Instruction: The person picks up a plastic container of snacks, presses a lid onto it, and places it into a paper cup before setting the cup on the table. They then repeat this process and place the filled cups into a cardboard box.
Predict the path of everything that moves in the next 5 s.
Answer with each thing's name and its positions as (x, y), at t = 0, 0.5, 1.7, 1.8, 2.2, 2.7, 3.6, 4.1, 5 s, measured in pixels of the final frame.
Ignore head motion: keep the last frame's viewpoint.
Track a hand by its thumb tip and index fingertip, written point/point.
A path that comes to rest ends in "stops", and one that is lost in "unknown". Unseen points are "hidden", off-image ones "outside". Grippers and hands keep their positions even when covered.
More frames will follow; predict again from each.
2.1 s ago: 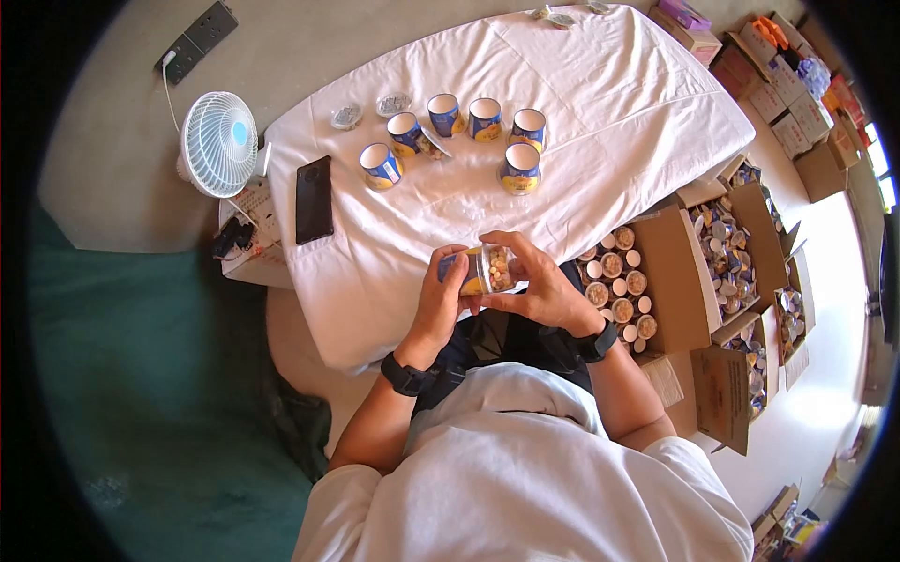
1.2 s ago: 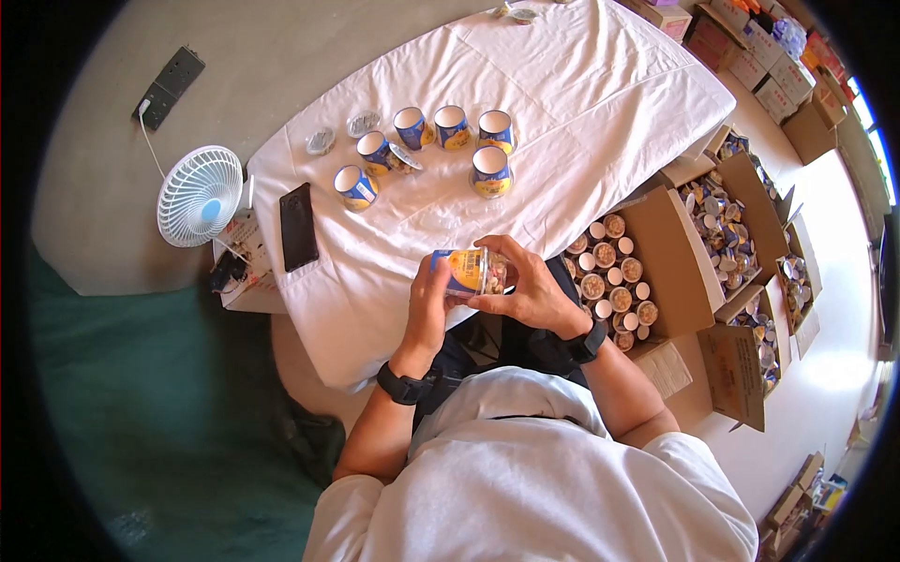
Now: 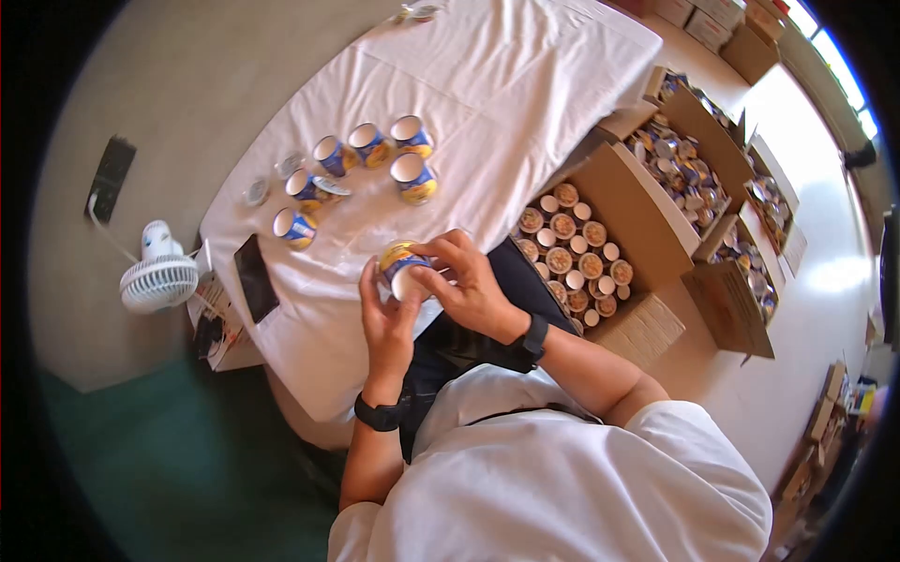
blue and yellow cup with clear snack lid: (405, 271) (432, 264) (439, 266) (439, 269) (480, 273) (610, 262) (587, 300) (585, 301) hidden
left hand: (414, 290)/(380, 255) (440, 281)/(402, 242) (439, 288)/(408, 251) (442, 286)/(410, 248) (473, 299)/(477, 258) (485, 298)/(495, 266) (464, 276)/(458, 252) (466, 277)/(458, 253) (415, 293)/(400, 274)
right hand: (416, 275)/(415, 252) (442, 273)/(436, 244) (446, 283)/(442, 250) (450, 282)/(444, 252) (511, 254)/(484, 258) (622, 264)/(607, 249) (592, 301)/(592, 298) (589, 300)/(585, 301) (441, 203)/(444, 177)

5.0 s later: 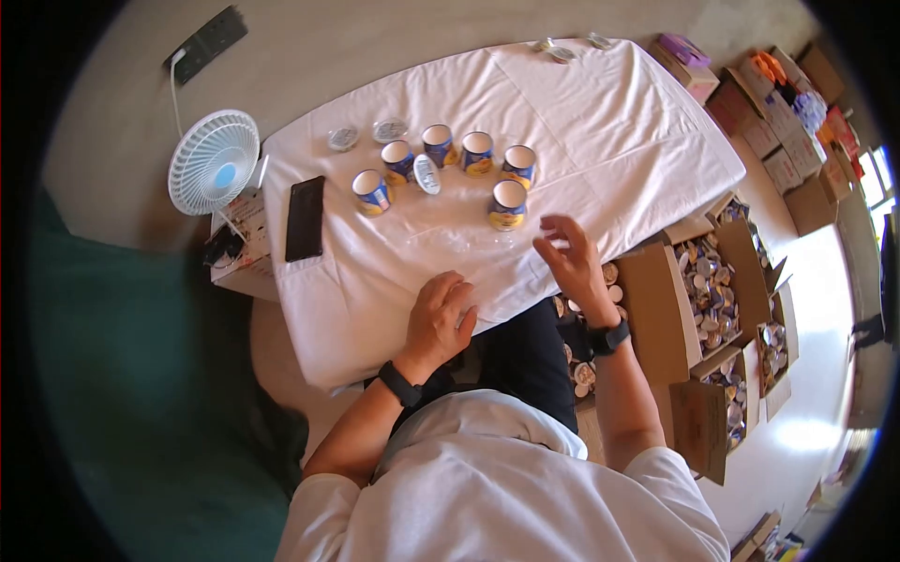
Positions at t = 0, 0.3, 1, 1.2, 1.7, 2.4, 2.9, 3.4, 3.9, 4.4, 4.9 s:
blue and yellow paper cup: (508, 205) (502, 205) (419, 286) (434, 285) (435, 277) (437, 278) (439, 281) (438, 279) (441, 280) (448, 288) (442, 294)
clear snack container with foil seal: (426, 174) (426, 174) (426, 174) (426, 174) (426, 174) (459, 205) (445, 265) (438, 267) (441, 271) (455, 302) (442, 298)
left hand: (472, 308)/(468, 286) (456, 305)/(448, 282) (442, 293)/(398, 255) (443, 296)/(409, 258) (443, 298)/(425, 260) (441, 299)/(412, 256) (405, 280)/(405, 257) (404, 276)/(414, 260) (405, 264)/(421, 258) (417, 273)/(434, 265) (403, 272)/(426, 262)
right hand: (537, 243)/(546, 221) (491, 215)/(504, 175) (489, 238)/(493, 225) (494, 248)/(498, 234) (443, 261)/(439, 254) (469, 204)/(469, 189) (461, 265)/(450, 247) (456, 273)/(443, 249) (457, 272)/(443, 260) (459, 267)/(439, 265) (454, 263)/(440, 279)

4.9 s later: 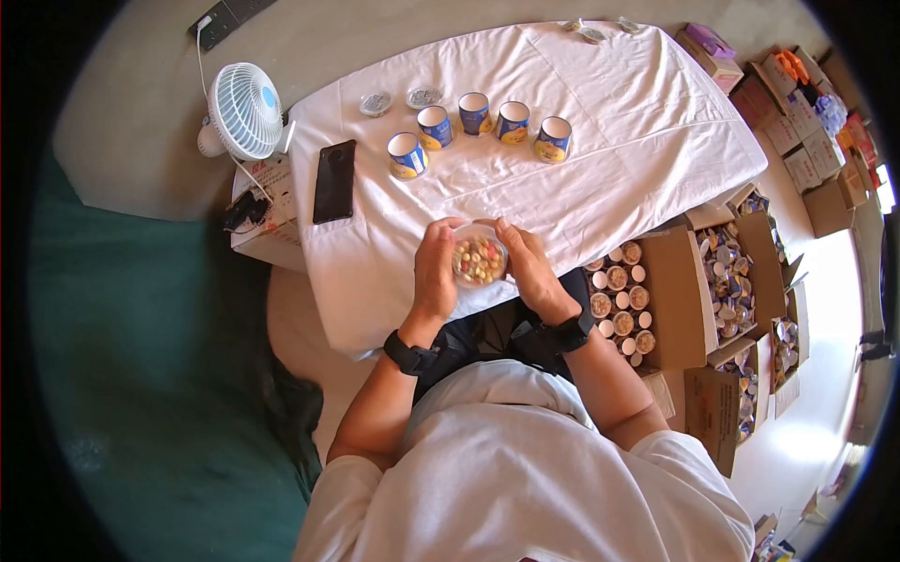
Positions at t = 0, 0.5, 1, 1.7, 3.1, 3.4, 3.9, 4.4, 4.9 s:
blue and yellow paper cup: (478, 256) (475, 250) (479, 248) (483, 254) (485, 255) (482, 254) (472, 249) (494, 260) (519, 267)
clear snack container with foil seal: (478, 260) (475, 247) (479, 245) (484, 250) (487, 252) (483, 247) (504, 244) (531, 256) (552, 277)
left hand: (444, 228)/(465, 221) (438, 229)/(451, 219) (438, 230)/(459, 227) (444, 232)/(466, 232) (445, 232)/(468, 228) (442, 233)/(468, 237) (450, 231)/(473, 225) (489, 243)/(494, 235) (511, 251)/(517, 245)
right hand: (496, 221)/(478, 239) (512, 211)/(479, 229) (516, 214)/(482, 231) (514, 220)/(490, 240) (512, 226)/(485, 238) (510, 233)/(490, 236) (494, 256)/(506, 236) (515, 263)/(530, 230) (530, 305)/(551, 245)

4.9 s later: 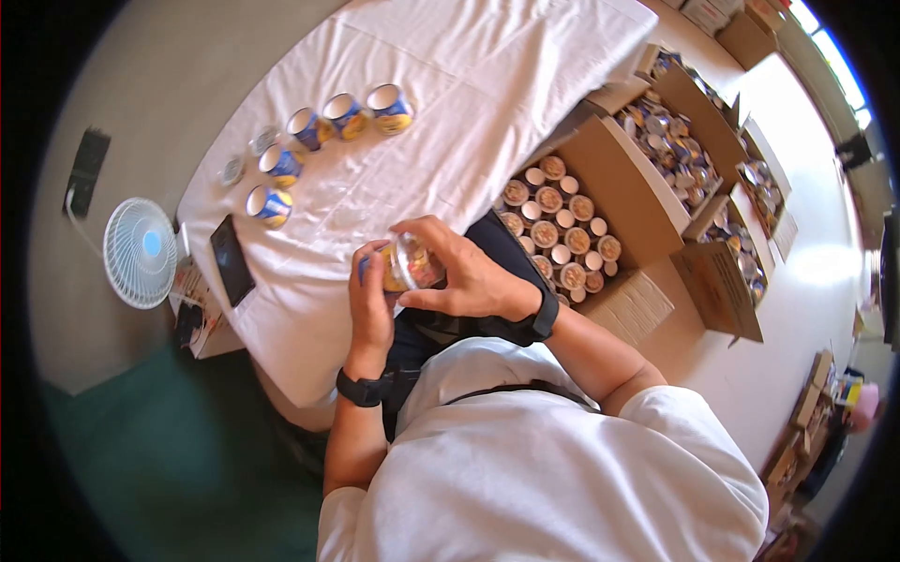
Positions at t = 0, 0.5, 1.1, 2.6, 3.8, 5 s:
blue and yellow paper cup: (385, 267) (468, 257) (598, 259) (555, 293) hidden hidden
clear snack container with foil seal: (418, 263) (497, 261) hidden hidden hidden hidden
clear snack container with foil seal: (232, 170) (232, 170) (232, 170) (232, 170) (232, 170) (267, 165)
clear snack container with foil seal: (264, 140) (264, 140) (264, 140) (264, 140) (264, 140) (286, 159)
left hand: (373, 255)/(385, 240) (474, 257)/(456, 234) (499, 252)/(497, 223) (432, 238)/(432, 224) (310, 260)/(301, 245) (269, 172)/(272, 167)
right hand: (406, 303)/(399, 230) (484, 289)/(486, 227) (606, 258)/(599, 247) (555, 290)/(552, 295) (360, 118)/(369, 89) (294, 158)/(281, 155)

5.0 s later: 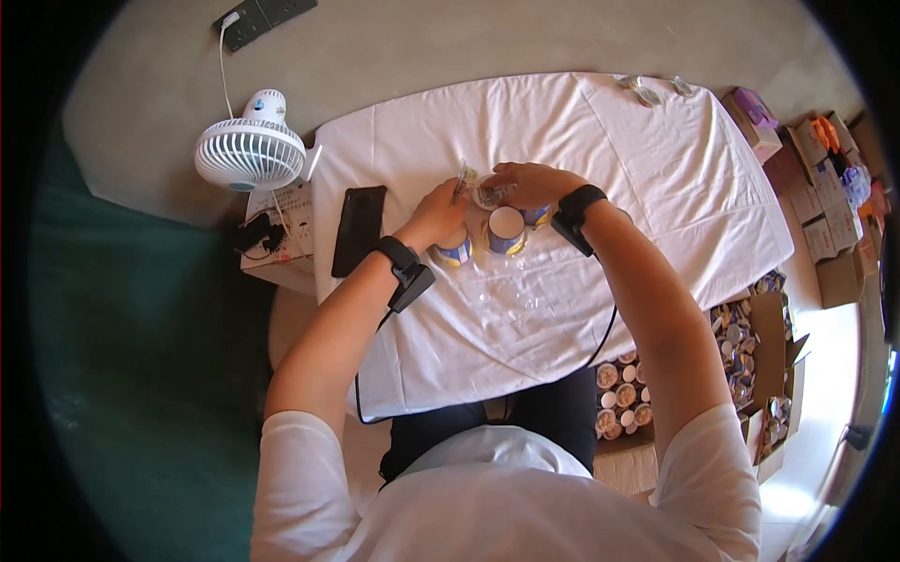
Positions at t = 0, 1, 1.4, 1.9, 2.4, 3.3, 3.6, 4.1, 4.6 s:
blue and yellow paper cup: (451, 247) (469, 273) (468, 297) (440, 322) (476, 326) (474, 334) stops
blue and yellow paper cup: hidden (594, 213) (596, 244) stops
clear snack container with foil seal: (465, 181) (483, 214) (483, 214) (483, 214) (483, 214) (479, 215) (486, 211) (512, 297) (485, 312)
clear snack container with foil seal: (487, 192) (518, 208) stops
left hand: (465, 191)/(464, 185) (485, 259)/(473, 240) (482, 301)/(464, 269) (432, 337)/(424, 299) (486, 351)/(459, 307) (478, 360)/(469, 322) (483, 361)/(464, 320) (484, 362)/(459, 316) (458, 356)/(444, 311)
right hand: (503, 205)/(486, 186) (590, 222)/(595, 200) (592, 244)/(594, 219) (520, 340)/(523, 331) (529, 321)/(532, 321) (510, 225)/(492, 214) (514, 218)/(513, 209) (528, 307)/(516, 306) (509, 314)/(495, 311)

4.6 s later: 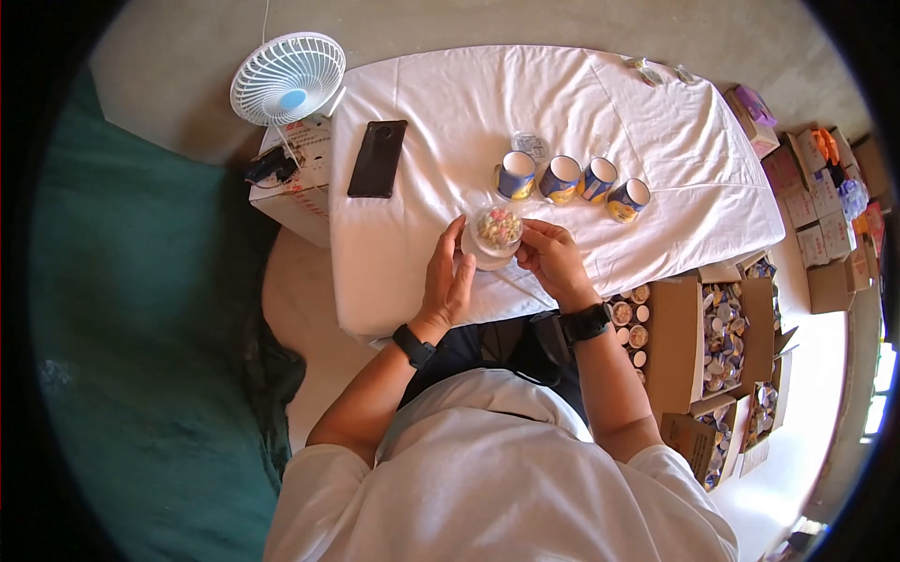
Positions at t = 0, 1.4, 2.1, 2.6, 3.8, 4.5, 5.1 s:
blue and yellow paper cup: (489, 246) (490, 257) (501, 276) (504, 277) (509, 265) stops
clear snack container with foil seal: (496, 229) (491, 254) (499, 279) (504, 275) (507, 251) (508, 256) (514, 258)
left hand: (474, 255)/(461, 218) (463, 239)/(475, 234) (477, 240)/(495, 243) (479, 240)/(498, 245) (474, 230)/(500, 232) (471, 235)/(501, 237) (483, 227)/(502, 241)
right hand: (521, 228)/(507, 226) (518, 248)/(501, 234) (527, 241)/(507, 255) (532, 241)/(508, 257) (547, 248)/(523, 252) (547, 243)/(519, 245) (507, 281)/(531, 237)

